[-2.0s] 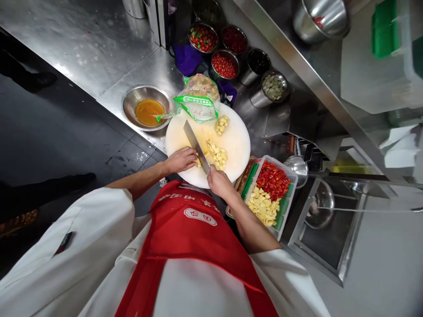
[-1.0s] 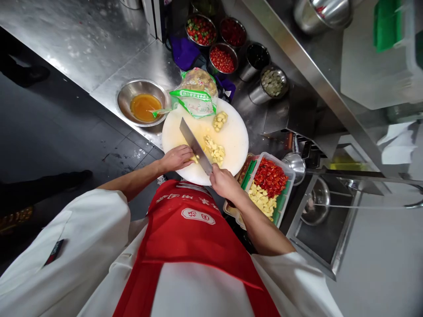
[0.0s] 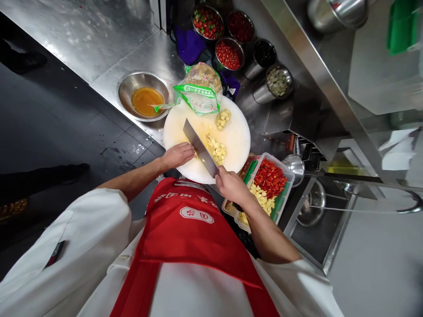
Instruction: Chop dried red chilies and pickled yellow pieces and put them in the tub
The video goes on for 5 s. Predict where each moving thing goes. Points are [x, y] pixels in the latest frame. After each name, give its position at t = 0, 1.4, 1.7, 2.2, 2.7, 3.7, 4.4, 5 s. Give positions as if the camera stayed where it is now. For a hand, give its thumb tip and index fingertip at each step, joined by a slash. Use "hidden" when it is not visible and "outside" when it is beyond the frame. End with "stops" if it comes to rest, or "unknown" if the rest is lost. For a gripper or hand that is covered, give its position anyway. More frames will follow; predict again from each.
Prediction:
steel cleaver with black handle: [204, 154] [208, 159] [197, 146] [206, 156] [210, 144] hidden [217, 174] [216, 179]
left hand: [195, 158]/[194, 156] [193, 158]/[195, 157] [193, 158]/[194, 158] [193, 158]/[194, 158] [192, 156]/[196, 155] [234, 117]/[228, 117] [225, 116]/[218, 101] [222, 123]/[224, 107]
right hand: [217, 176]/[217, 174] [220, 182]/[220, 182] [210, 168]/[209, 168] [219, 178]/[219, 178] [218, 164]/[215, 162] unknown

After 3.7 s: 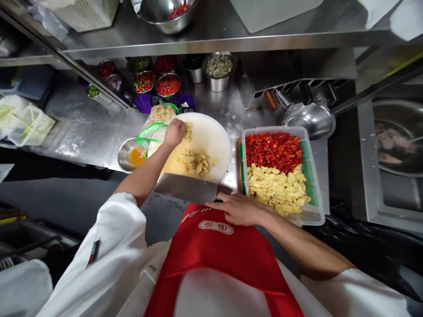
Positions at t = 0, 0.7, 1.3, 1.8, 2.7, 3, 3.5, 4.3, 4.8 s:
steel cleaver with black handle: hidden [195, 183] [196, 188] [197, 169] [195, 178] [192, 178] [185, 174] [186, 173] [182, 170]
knob of pickled yellow ginger: [188, 135] [185, 135] [183, 134] [177, 168] stops
left hand: [188, 127]/[187, 129] [188, 129]/[177, 122] [187, 136]/[183, 123] [175, 172]/[178, 166] [177, 174]/[177, 165] [176, 177]/[178, 171] [173, 172]/[176, 171] stops

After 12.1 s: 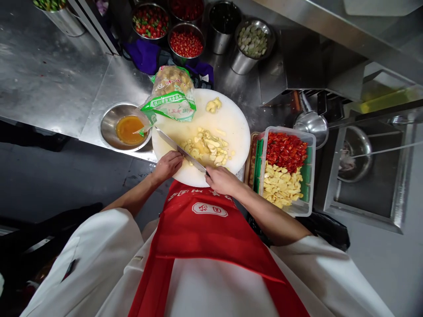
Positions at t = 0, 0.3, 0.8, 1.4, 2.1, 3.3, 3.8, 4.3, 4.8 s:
steel cleaver with black handle: [187, 156] [191, 155] [193, 157] [187, 154] [206, 144] [223, 177] [252, 170] [240, 170] [214, 166]
pile of sliced yellow ginger: [210, 147] [210, 147] [210, 147] [210, 147] [210, 147] [210, 147] [210, 147] [218, 151] [210, 150]
left hand: [182, 161]/[185, 160] [182, 162]/[185, 161] [182, 162]/[185, 161] [182, 161]/[185, 161] [185, 156]/[184, 156] [205, 145]/[206, 133] [184, 155]/[175, 140] [218, 150]/[212, 133] [214, 142]/[209, 134]
right hand: [206, 175]/[207, 175] [209, 176]/[211, 176] [213, 177]/[215, 178] [205, 174]/[207, 174] [228, 184]/[217, 164] [252, 211]/[235, 198] [249, 201]/[250, 195] [232, 197]/[237, 195] [213, 190]/[215, 184]

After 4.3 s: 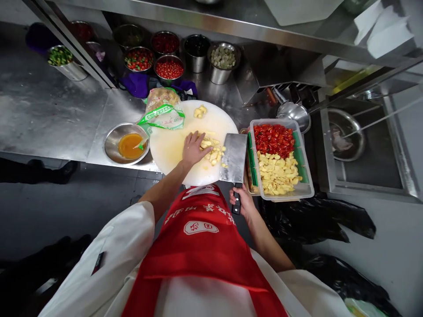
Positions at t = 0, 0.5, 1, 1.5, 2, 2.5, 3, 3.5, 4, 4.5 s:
steel cleaver with black handle: [235, 164] [210, 164] [278, 173] [311, 197] [349, 230] [345, 203] [239, 164] [233, 164] [332, 241] [348, 232]
pile of sliced yellow ginger: [211, 151] [204, 151] [268, 156] [291, 173] [284, 171] hidden hidden hidden hidden hidden
left hand: [211, 149]/[203, 136] [206, 142]/[200, 137] [280, 149]/[276, 137] [312, 193]/[312, 183] [298, 179]/[300, 166] [267, 158]/[267, 155] [209, 139]/[203, 130] [229, 135]/[227, 132] [305, 179]/[303, 172] [303, 192]/[305, 185]
right hand: [232, 189]/[237, 188] [212, 185]/[215, 181] [275, 204]/[276, 201] [305, 219]/[304, 219] [345, 267]/[343, 269] [336, 242]/[334, 240] [242, 182]/[243, 184] [234, 181]/[234, 185] [321, 261]/[312, 267] [336, 254]/[331, 260]

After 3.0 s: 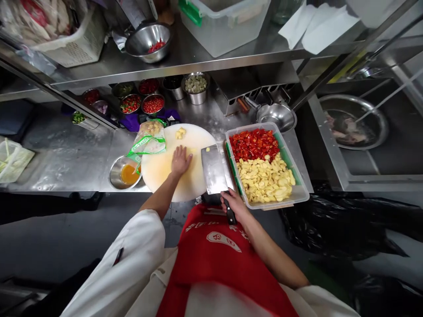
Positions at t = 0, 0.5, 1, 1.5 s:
steel cleaver with black handle: [217, 175] [208, 177] [323, 251] [345, 239]
left hand: [191, 156]/[186, 148] [204, 150]/[203, 147] [293, 181]/[291, 173] [292, 195]/[296, 188]
right hand: [220, 192]/[224, 195] [208, 194]/[212, 197] [308, 277]/[303, 284] [329, 268]/[330, 276]

